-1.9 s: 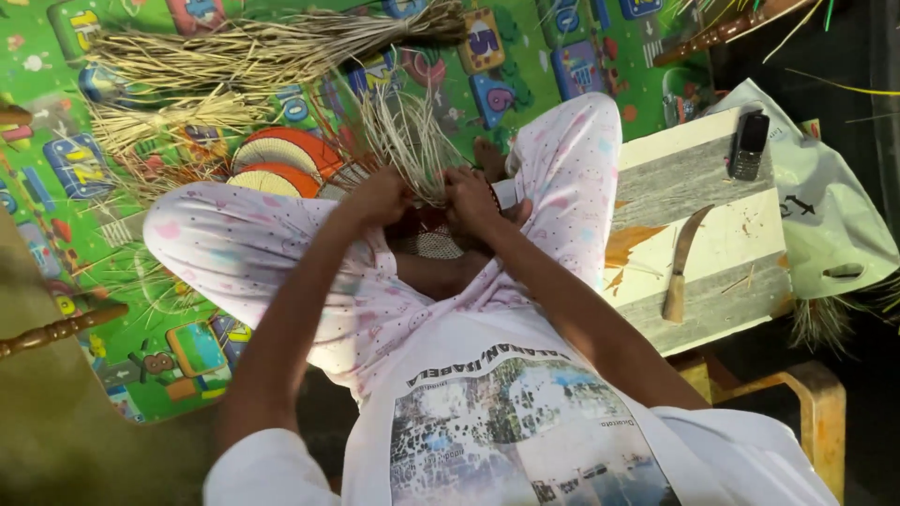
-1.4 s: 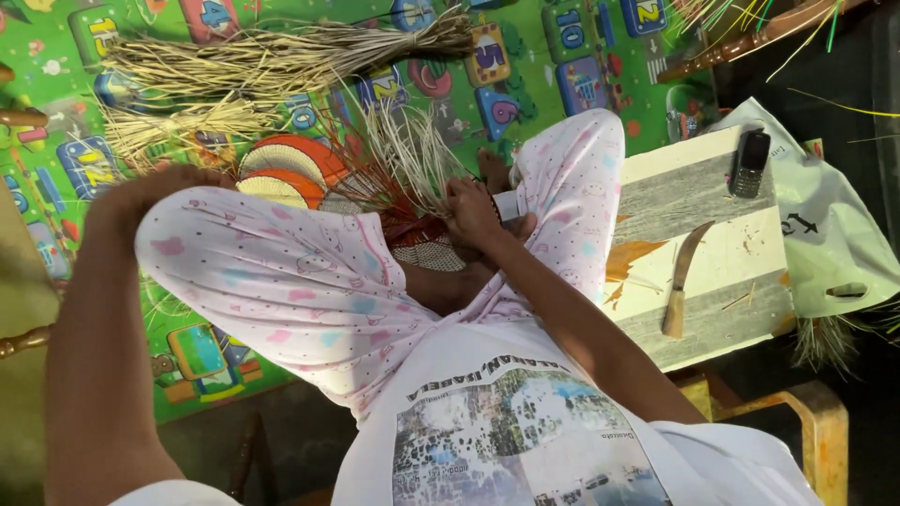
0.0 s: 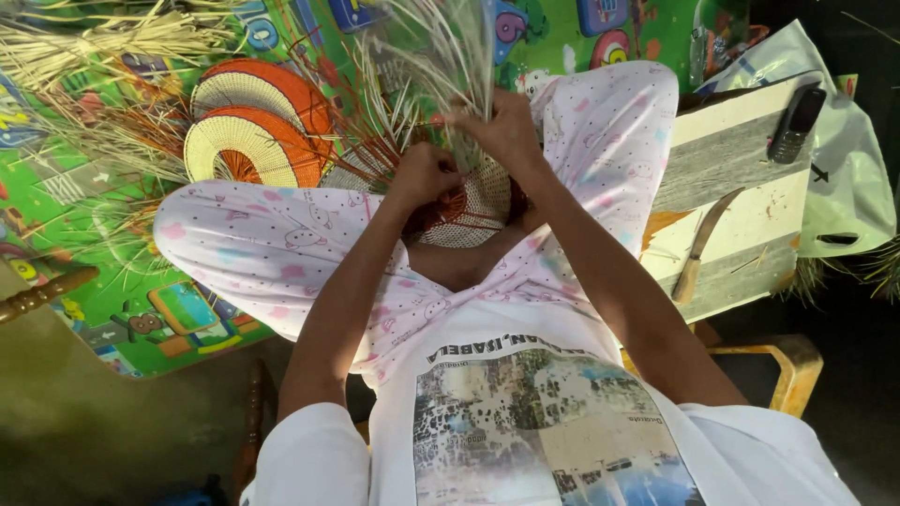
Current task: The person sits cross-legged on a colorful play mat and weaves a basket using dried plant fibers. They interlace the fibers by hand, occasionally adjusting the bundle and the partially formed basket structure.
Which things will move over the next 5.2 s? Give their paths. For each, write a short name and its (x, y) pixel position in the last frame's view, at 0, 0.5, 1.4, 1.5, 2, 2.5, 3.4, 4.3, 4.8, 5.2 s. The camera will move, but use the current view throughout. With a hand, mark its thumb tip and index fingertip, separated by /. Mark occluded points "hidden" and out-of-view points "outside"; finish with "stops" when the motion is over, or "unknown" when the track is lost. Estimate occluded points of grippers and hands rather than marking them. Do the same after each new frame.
left hand: (461, 178)/(456, 178) (470, 175)/(438, 181) (473, 168)/(455, 179) (472, 165)/(453, 179) (470, 177)/(455, 168) (472, 169)/(456, 164) (454, 168)/(441, 166) (467, 160)/(454, 168) (472, 152)/(472, 141) (484, 158)/(456, 163)
right hand: (442, 117)/(455, 106) (461, 142)/(462, 133) (469, 174)/(469, 143) (471, 169)/(473, 141) (476, 179)/(474, 156) (470, 174)/(480, 170) (459, 131)/(460, 131) (475, 169)/(496, 100) (475, 160)/(478, 152) (477, 152)/(480, 145)

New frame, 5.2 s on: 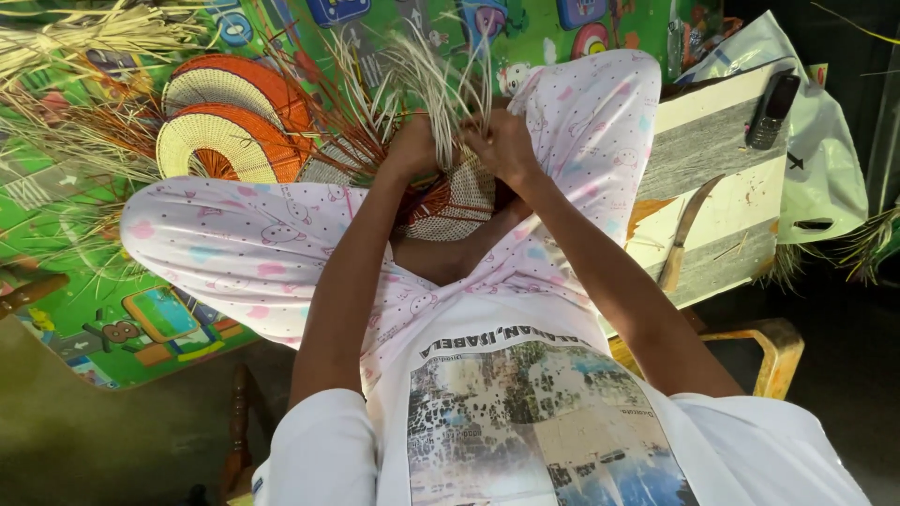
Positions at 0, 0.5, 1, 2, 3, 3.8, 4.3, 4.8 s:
left hand: (466, 145)/(438, 151) (452, 156)/(438, 154) (459, 136)/(446, 145) (456, 147)/(433, 148) (448, 143)/(430, 146) (428, 151)/(435, 152) (445, 144)/(432, 155) (472, 131)/(452, 129)
right hand: (459, 139)/(462, 132) (463, 123)/(474, 117) (467, 135)/(473, 132) (465, 138)/(465, 130) (468, 144)/(473, 136) (470, 133)/(460, 112) (472, 154)/(480, 155) (468, 142)/(479, 142)

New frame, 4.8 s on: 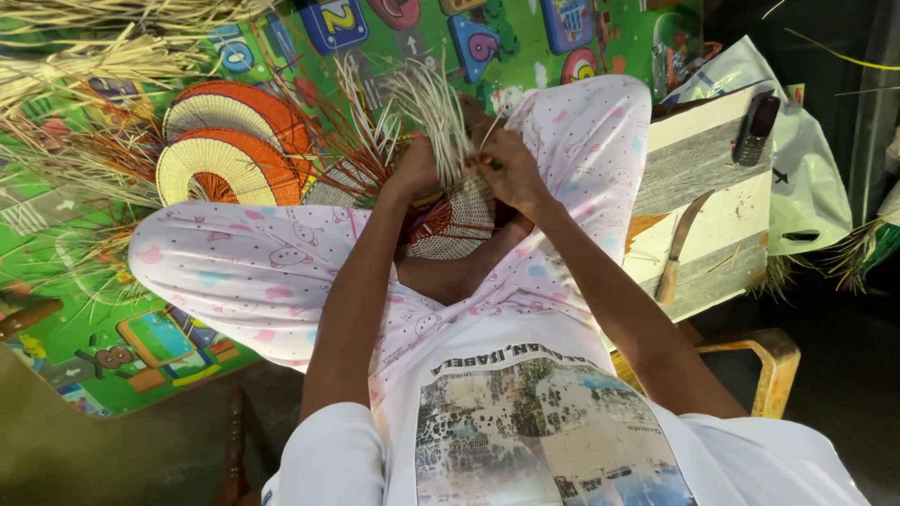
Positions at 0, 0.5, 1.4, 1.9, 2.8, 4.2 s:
left hand: (473, 158)/(453, 155) (438, 164)/(434, 164) (457, 169)/(439, 173) (456, 169)/(437, 172) (444, 125)/(441, 130) (388, 7)/(384, 4)
right hand: (470, 169)/(480, 168) (467, 134)/(474, 143) (481, 179)/(491, 174) (483, 158)/(487, 161) (448, 155)/(452, 131) (476, 193)/(474, 117)

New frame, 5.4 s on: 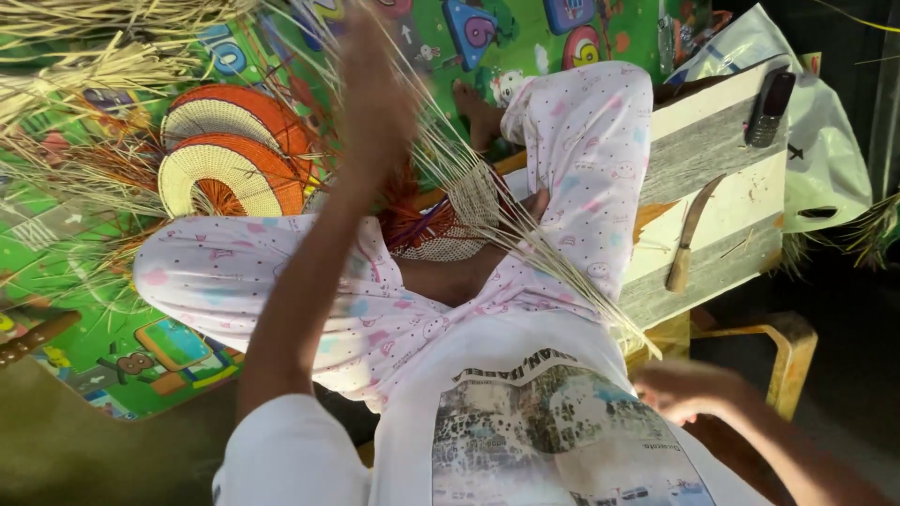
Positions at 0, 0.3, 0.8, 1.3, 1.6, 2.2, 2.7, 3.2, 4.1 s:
left hand: (400, 71)/(361, 11) (507, 193)/(503, 142) (471, 178)/(481, 162) (454, 162)/(485, 149) (488, 146)/(480, 156) (483, 150)/(466, 148) (488, 147)/(488, 150) (475, 153)/(464, 157) (478, 160)/(466, 163)
right hand: (662, 407)/(658, 415) (526, 180)/(523, 167) (486, 154)/(484, 156) (486, 115)/(473, 111) (480, 176)/(474, 160) (458, 187)/(464, 153) (627, 15)/(602, 37) (478, 180)/(475, 155) (485, 166)/(479, 162)

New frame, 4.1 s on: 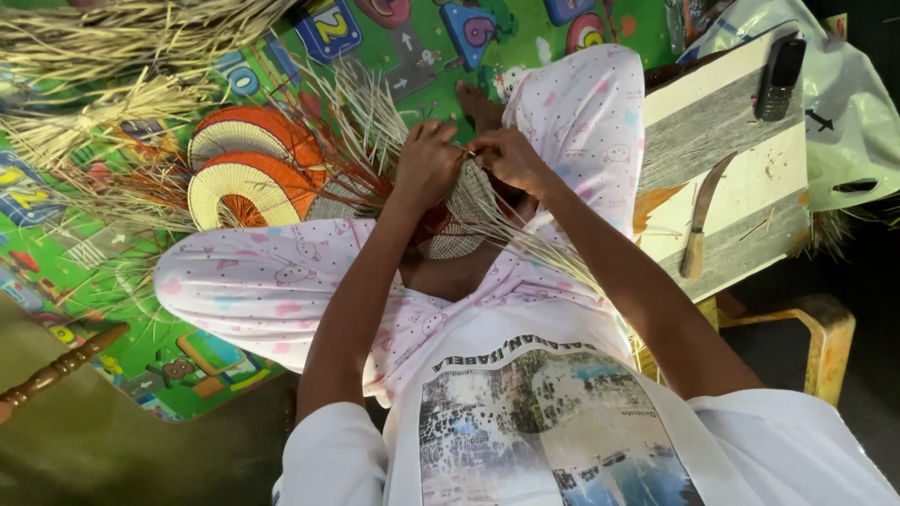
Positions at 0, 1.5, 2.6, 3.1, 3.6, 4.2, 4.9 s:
partly woven basket with loose fiber ends: (454, 215) (441, 214) (437, 218) (440, 218) (428, 232) (424, 230) (435, 222)
left hand: (466, 152)/(456, 157) (392, 241)/(385, 246) (394, 242)/(390, 245) (395, 246)/(398, 249) (368, 223)/(359, 227) (399, 183)/(389, 182) (420, 208)/(410, 222)
right hand: (475, 158)/(468, 155) (457, 163)/(456, 149) (460, 175)/(479, 167) (462, 165)/(463, 157) (427, 189)/(408, 180) (439, 195)/(443, 195) (429, 186)/(451, 187)

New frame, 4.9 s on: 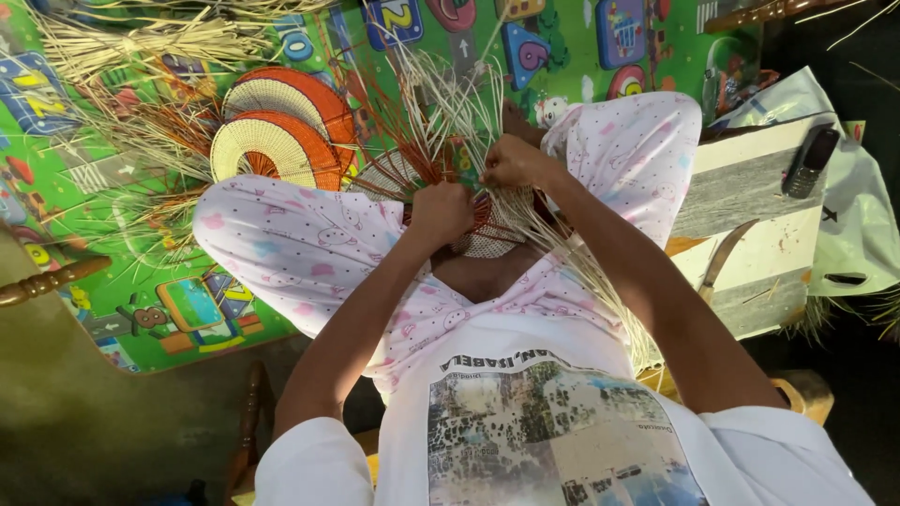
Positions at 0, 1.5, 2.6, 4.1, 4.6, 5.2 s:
partly woven basket with loose fiber ends: (481, 218) (493, 225) (457, 214) (482, 212) (491, 208) (478, 221)
left hand: (469, 202)/(456, 213) (372, 214)/(357, 208) (431, 170)/(423, 162) (492, 162)/(473, 171) (451, 39)/(464, 57) (479, 182)/(477, 182)
right hand: (483, 182)/(506, 188) (473, 249)/(448, 224) (440, 146)/(435, 143) (521, 170)/(529, 175) (523, 161)/(524, 161) (495, 225)/(486, 203)

